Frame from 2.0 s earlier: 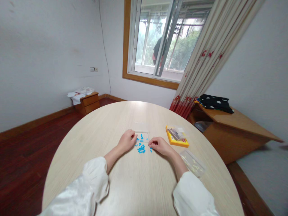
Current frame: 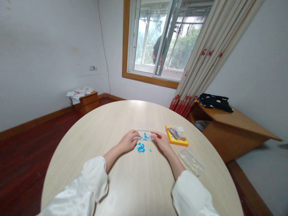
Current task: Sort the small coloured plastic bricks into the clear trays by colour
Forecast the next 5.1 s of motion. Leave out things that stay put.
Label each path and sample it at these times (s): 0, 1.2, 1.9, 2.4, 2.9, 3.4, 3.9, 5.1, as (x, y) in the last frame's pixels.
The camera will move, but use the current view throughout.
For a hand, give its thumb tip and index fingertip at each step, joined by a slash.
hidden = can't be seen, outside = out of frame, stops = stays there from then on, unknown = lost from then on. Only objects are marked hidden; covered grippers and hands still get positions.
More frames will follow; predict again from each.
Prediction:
small blue brick: (150, 151) (157, 138) hidden hidden hidden hidden hidden hidden
left hand: (137, 140)/(141, 139) (133, 141)/(134, 141) (136, 148)/(139, 145) (137, 143)/(137, 145) (136, 142)/(137, 144) (135, 141)/(137, 143) stops
right hand: (151, 134)/(150, 134) (157, 134)/(158, 137) (152, 137)/(153, 138) (144, 156)/(142, 149) (143, 154)/(142, 150) (144, 153)/(142, 151) (143, 151)/(142, 151) (154, 133)/(152, 130)

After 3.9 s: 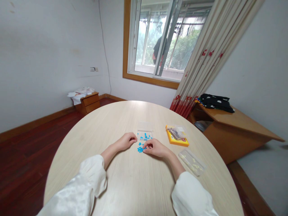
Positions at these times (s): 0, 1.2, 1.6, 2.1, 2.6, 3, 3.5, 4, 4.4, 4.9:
clear plastic tray with hinged lid: (145, 134) (145, 134) (145, 134) (139, 136) stops
left hand: (135, 141)/(137, 142) (135, 140)/(136, 142) (134, 137)/(134, 139) (133, 132)/(134, 134) (133, 133)/(134, 134) (134, 133)/(135, 131) (134, 133)/(134, 131) (134, 133)/(134, 132) (133, 132)/(134, 133) (135, 136)/(135, 136)
right hand: (143, 151)/(143, 151) (154, 133)/(152, 130) (154, 135)/(153, 132) (147, 137)/(145, 134) (148, 137)/(146, 132) (141, 146)/(140, 144) (139, 151)/(139, 150) (141, 148)/(139, 149) (142, 145)/(139, 145) (150, 137)/(148, 130)

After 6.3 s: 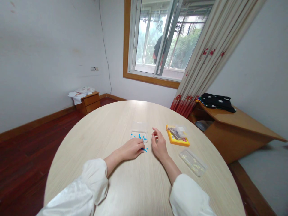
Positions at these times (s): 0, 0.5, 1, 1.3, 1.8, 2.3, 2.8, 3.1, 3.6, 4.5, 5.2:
left hand: (144, 151)/(144, 151) (144, 151)/(144, 151) (144, 151)/(144, 152) (144, 150)/(144, 151) (139, 137)/(140, 138) (137, 136)/(138, 136) (136, 136)/(136, 132) (138, 138)/(138, 138) (138, 145)/(142, 144) (140, 143)/(140, 143) (136, 135)/(137, 129)
right hand: (154, 136)/(152, 128) (154, 136)/(152, 128) (153, 136)/(152, 128) (153, 136)/(152, 128) (153, 136)/(150, 130) (150, 138)/(147, 137) (147, 143)/(143, 143) (144, 144)/(141, 144) (143, 145)/(142, 145) (145, 143)/(144, 144) (146, 142)/(145, 142)

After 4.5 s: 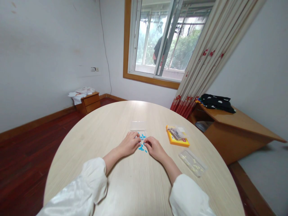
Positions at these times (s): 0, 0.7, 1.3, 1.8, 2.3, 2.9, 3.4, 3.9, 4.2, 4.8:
left hand: (140, 143)/(140, 143) (136, 136)/(137, 129) (134, 136)/(135, 135) (137, 137)/(137, 137) (138, 148)/(140, 148) (140, 149)/(140, 151) (140, 147)/(139, 149) (137, 139)/(138, 140) (136, 137)/(137, 136) (136, 137)/(137, 136)
right hand: (145, 144)/(144, 144) (146, 142)/(145, 143) (150, 138)/(148, 139) (150, 138)/(148, 137) (151, 137)/(147, 136) (151, 137)/(147, 136) (151, 137)/(147, 136) (145, 144)/(143, 145) (142, 147)/(141, 145) (142, 147)/(143, 147)

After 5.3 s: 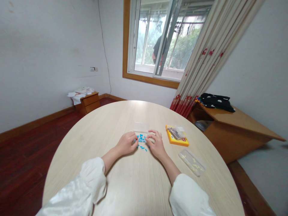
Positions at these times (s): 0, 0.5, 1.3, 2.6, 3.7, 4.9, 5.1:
left hand: (137, 140)/(137, 142) (136, 146)/(139, 146) (138, 146)/(139, 146) (136, 145)/(137, 145) (136, 136)/(135, 137) (145, 151)/(146, 154) (145, 151)/(145, 153)
right hand: (146, 138)/(146, 140) (148, 136)/(146, 129) (142, 148)/(141, 148) (149, 135)/(147, 129) (147, 141)/(147, 140) (149, 147)/(148, 146) (149, 141)/(148, 140)

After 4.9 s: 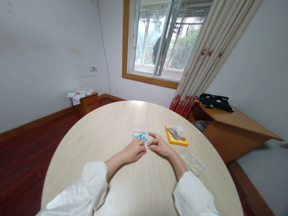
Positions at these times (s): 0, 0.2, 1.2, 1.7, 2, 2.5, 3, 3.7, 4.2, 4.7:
clear plastic tray with hinged lid: (140, 135) (140, 135) (140, 135) (140, 136) (140, 136) (141, 138) (142, 138) (142, 138) (143, 140) (146, 142)
left hand: (145, 152)/(145, 154) (144, 152)/(145, 154) (135, 134)/(134, 138) (132, 136)/(129, 122) (135, 138)/(133, 125) (139, 145)/(141, 132) (139, 146)/(142, 135) (139, 145)/(142, 137) (139, 144)/(142, 138) (138, 141)/(141, 136)
right hand: (148, 148)/(148, 147) (148, 142)/(147, 141) (150, 135)/(150, 129) (147, 141)/(150, 128) (145, 143)/(149, 128) (145, 144)/(152, 126) (145, 143)/(145, 133) (145, 143)/(144, 136) (145, 145)/(144, 136) (145, 148)/(147, 138)

